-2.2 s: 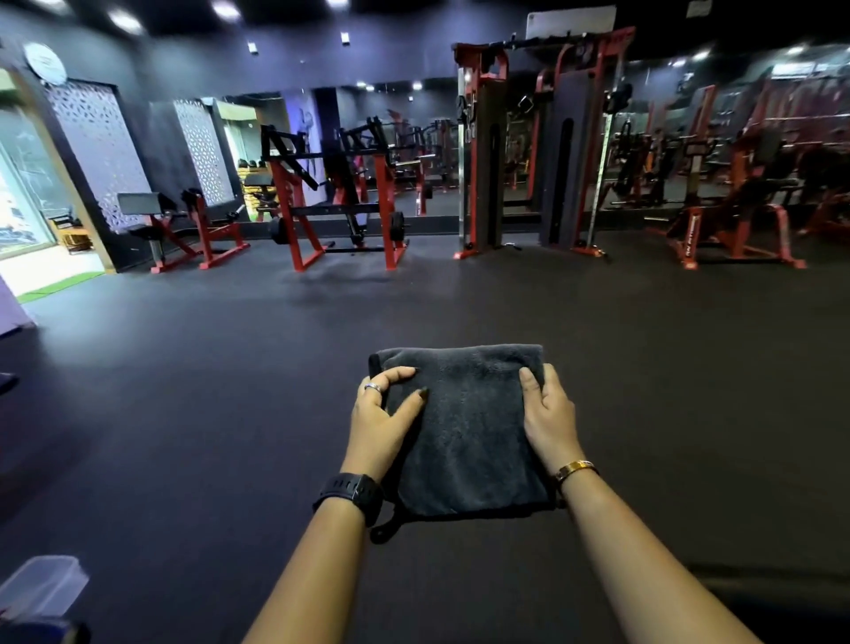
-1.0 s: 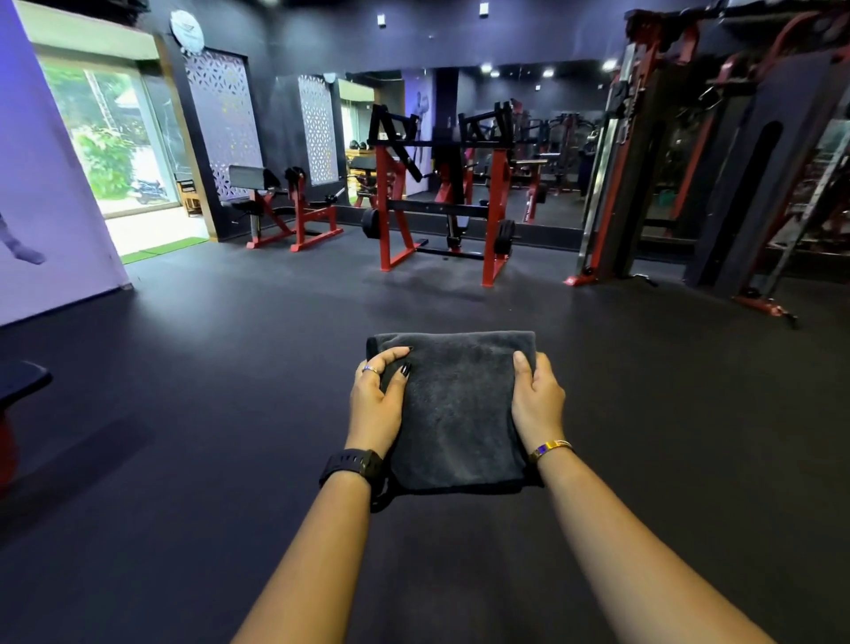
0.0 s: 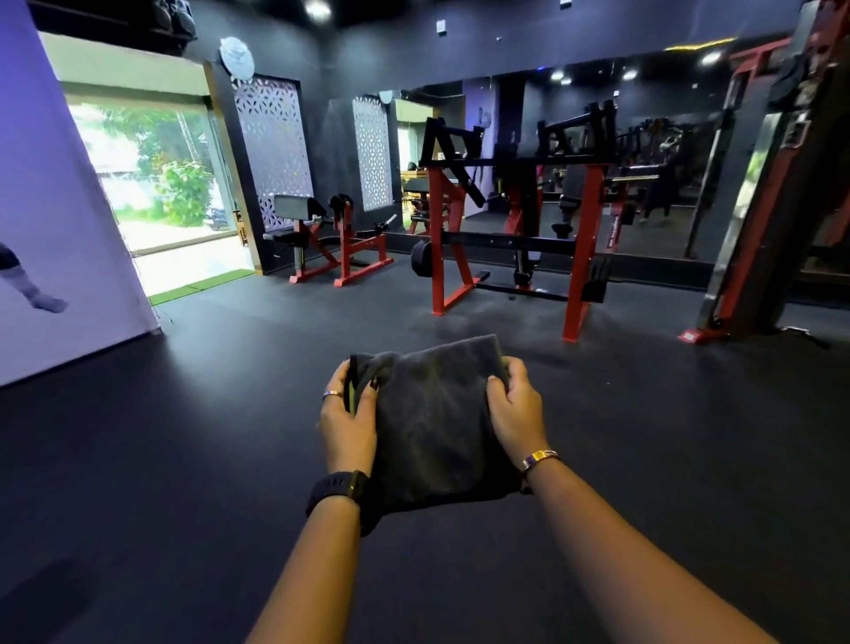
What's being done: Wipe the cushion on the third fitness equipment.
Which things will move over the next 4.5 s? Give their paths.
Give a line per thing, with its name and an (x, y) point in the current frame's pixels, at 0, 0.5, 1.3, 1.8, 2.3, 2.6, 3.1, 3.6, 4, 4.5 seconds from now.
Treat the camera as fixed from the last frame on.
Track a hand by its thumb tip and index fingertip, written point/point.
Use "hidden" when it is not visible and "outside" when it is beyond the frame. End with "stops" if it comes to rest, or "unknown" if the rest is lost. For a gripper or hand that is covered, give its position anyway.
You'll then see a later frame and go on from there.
folded grey cleaning cloth: (434, 425) (423, 302) (380, 240) (375, 223) (360, 212) (348, 211) (346, 203) (349, 195) (359, 190) (381, 186)
left hand: (369, 375)/(350, 352) (387, 274)/(376, 266) (359, 227)/(352, 226) (358, 209)/(352, 205) (346, 202)/(340, 199) (335, 200)/(331, 197) (336, 194)/(333, 192) (340, 188)/(338, 186) (353, 182)/(352, 181) (375, 179)/(375, 177)
right hand: (490, 369)/(485, 358) (457, 277)/(455, 270) (397, 225)/(397, 224) (390, 211)/(391, 212) (373, 204)/(373, 206) (360, 202)/(361, 203) (358, 197)/(358, 199) (360, 188)/(360, 190) (369, 184)/(370, 187) (390, 182)/(391, 184)

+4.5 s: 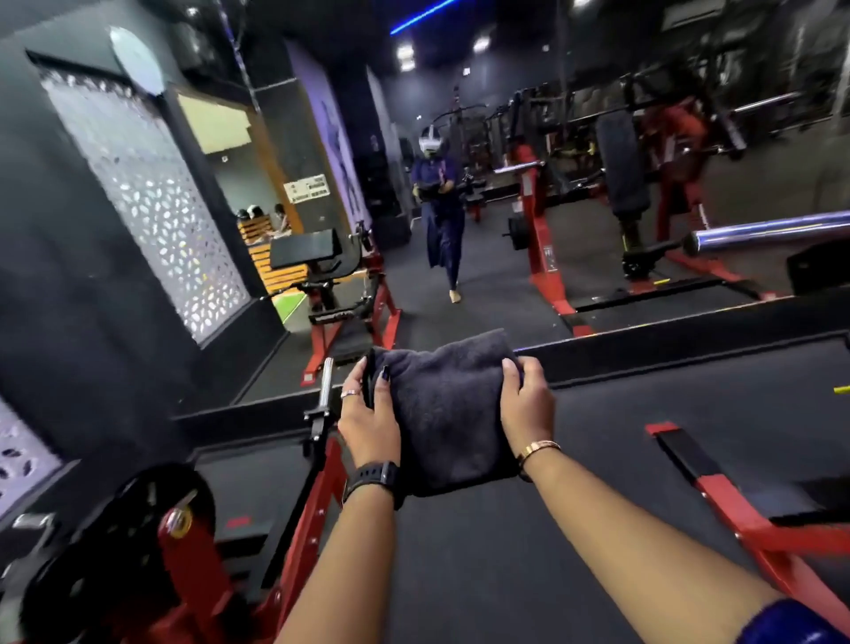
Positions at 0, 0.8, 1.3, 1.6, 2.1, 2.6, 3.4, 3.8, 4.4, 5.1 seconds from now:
folded grey cleaning cloth: (448, 413) (483, 263) (521, 229) (547, 202) (607, 192) (654, 186) (765, 166) outside outside outside
left hand: (379, 374)/(365, 357) (449, 244)/(445, 237) (497, 209)/(495, 204) (528, 185)/(525, 181) (594, 172)/(594, 168) (651, 165)/(656, 160) (769, 140)/(775, 134) outside outside outside
right hand: (509, 360)/(509, 364) (517, 240)/(520, 245) (554, 209)/(556, 214) (581, 187)/(581, 192) (640, 177)/(640, 181) (682, 176)/(683, 181) (801, 157)/(802, 164) outside outside outside

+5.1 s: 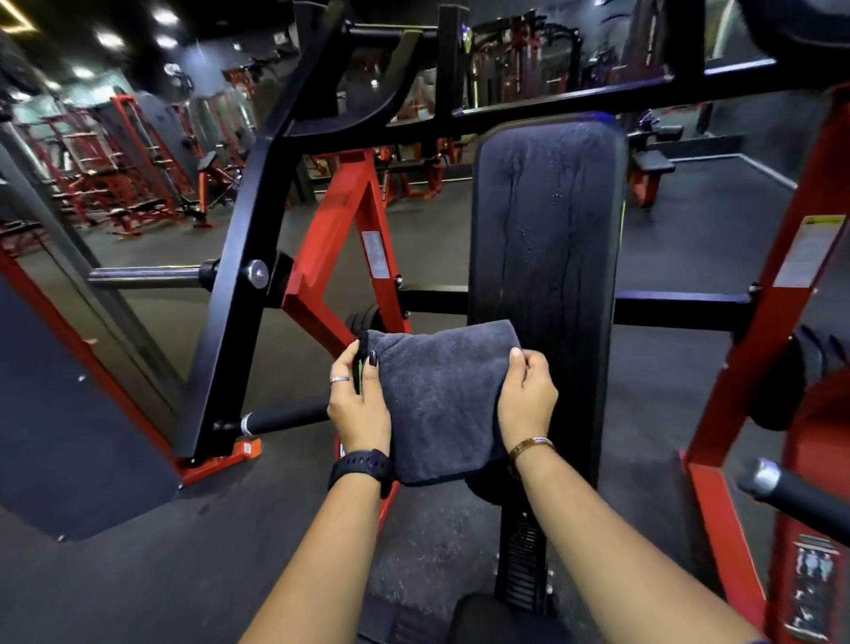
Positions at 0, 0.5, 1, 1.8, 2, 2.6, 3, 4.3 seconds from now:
folded grey cleaning cloth: (442, 402) (382, 366) (390, 361) (477, 293) (507, 278) (507, 231) (520, 184) (536, 169)
left hand: (368, 355)/(360, 339) (334, 315)/(333, 298) (352, 300)/(356, 285) (441, 243)/(441, 231) (465, 231)/(463, 216) (465, 193)/(461, 182) (476, 151)/(471, 139) (491, 117)/(511, 116)
right hand: (518, 350)/(508, 362) (455, 344)/(449, 351) (466, 344)/(460, 350) (557, 268)/(547, 276) (584, 248)/(577, 256) (576, 188)/(572, 202) (583, 142)/(583, 156) (488, 158)/(529, 116)

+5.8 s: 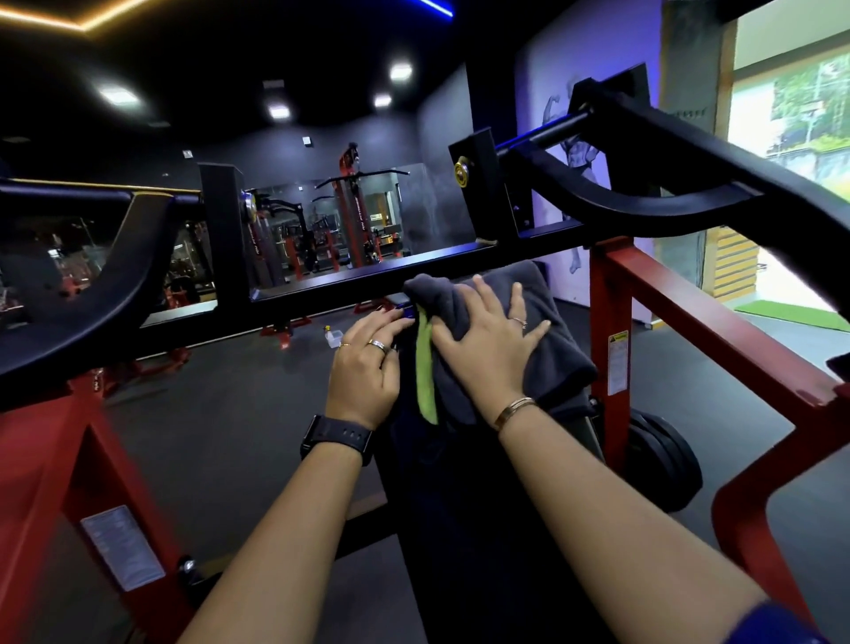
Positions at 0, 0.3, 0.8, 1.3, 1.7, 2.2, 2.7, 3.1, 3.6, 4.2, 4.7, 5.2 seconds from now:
folded grey cleaning cloth: (497, 348) (511, 351) (537, 510) (514, 523) (506, 461) (545, 419) (577, 552) (535, 452) (527, 570) (558, 492) (600, 553) (602, 575)
left hand: (389, 346)/(399, 320) (396, 346)/(411, 317) (421, 360)/(437, 336) (408, 361)/(436, 345) (408, 361)/(437, 346) (422, 386)/(435, 350) (428, 432)/(433, 392) (422, 436)/(431, 394) (421, 440)/(433, 396) (426, 484)/(433, 436) (461, 566)/(458, 509) (459, 564)/(455, 512)
right hand: (428, 326)/(448, 290) (458, 328)/(476, 286) (481, 514)/(487, 452) (459, 549)/(456, 490) (449, 462)/(457, 409) (504, 419)/(518, 367) (519, 537)/(532, 487) (486, 454)/(497, 403) (468, 581)/(463, 532) (516, 498)/(522, 443) (547, 535)/(560, 485) (540, 597)/(564, 525)

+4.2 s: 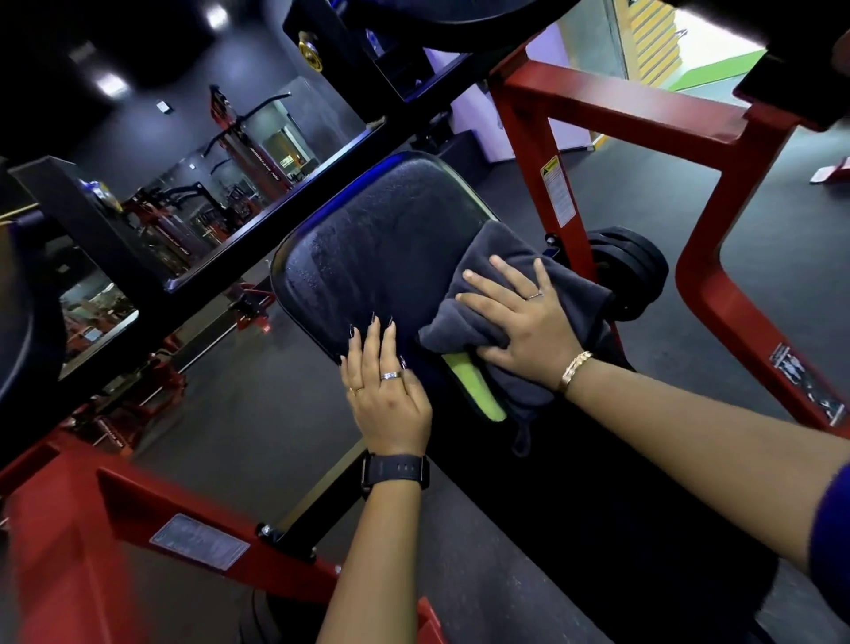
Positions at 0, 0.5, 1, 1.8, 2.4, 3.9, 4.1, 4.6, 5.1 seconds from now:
folded grey cleaning cloth: (514, 323) (566, 354) (575, 370) (579, 429) (591, 446) (612, 403) (652, 445) (637, 426) (634, 495)
left hand: (397, 370)/(385, 328) (456, 418)/(435, 377) (454, 418)/(435, 381) (455, 420)/(438, 389) (477, 446)/(455, 415) (491, 461)/(467, 428) (509, 475)/(486, 440) (508, 478)/(486, 443) (514, 487)/(494, 455)
right hand: (481, 345)/(467, 296) (521, 362)/(515, 316) (532, 411)/(531, 347) (535, 471)/(525, 419) (551, 481)/(544, 435) (563, 422)/(558, 376) (606, 462)/(606, 420) (595, 462)/(592, 413) (590, 521)/(581, 477)

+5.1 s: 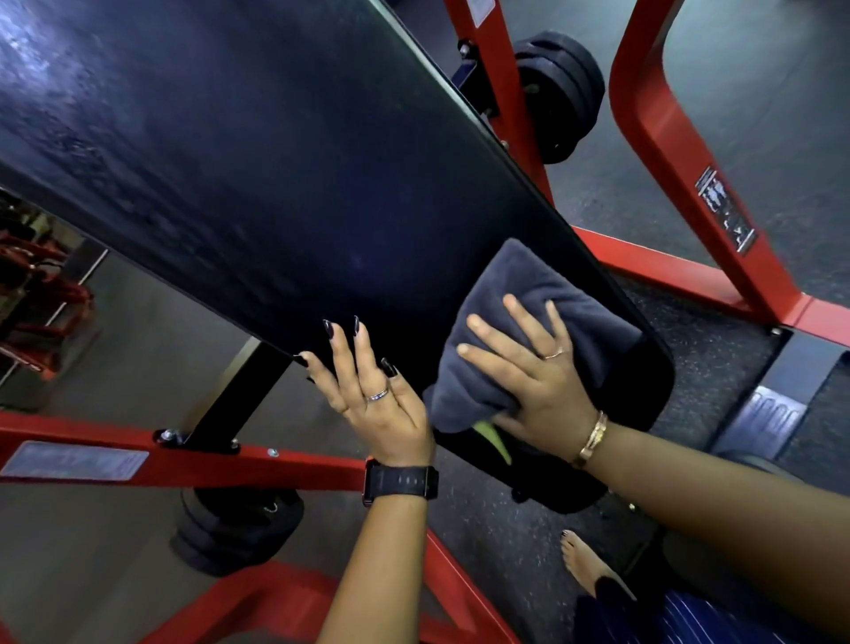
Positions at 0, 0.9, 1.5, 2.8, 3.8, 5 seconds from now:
folded grey cleaning cloth: (525, 345) (559, 374) (567, 330) (578, 402) (589, 402) (590, 334)
left hand: (380, 358)/(352, 322) (443, 394)/(424, 356) (459, 392)/(437, 353) (459, 398)/(444, 357) (490, 422)/(480, 379) (485, 408)/(478, 360)
right hand: (474, 382)/(465, 334) (506, 404)/(498, 350) (506, 367)/(517, 301) (522, 453)/(516, 397) (555, 425)/(535, 388) (536, 375)/(537, 322)

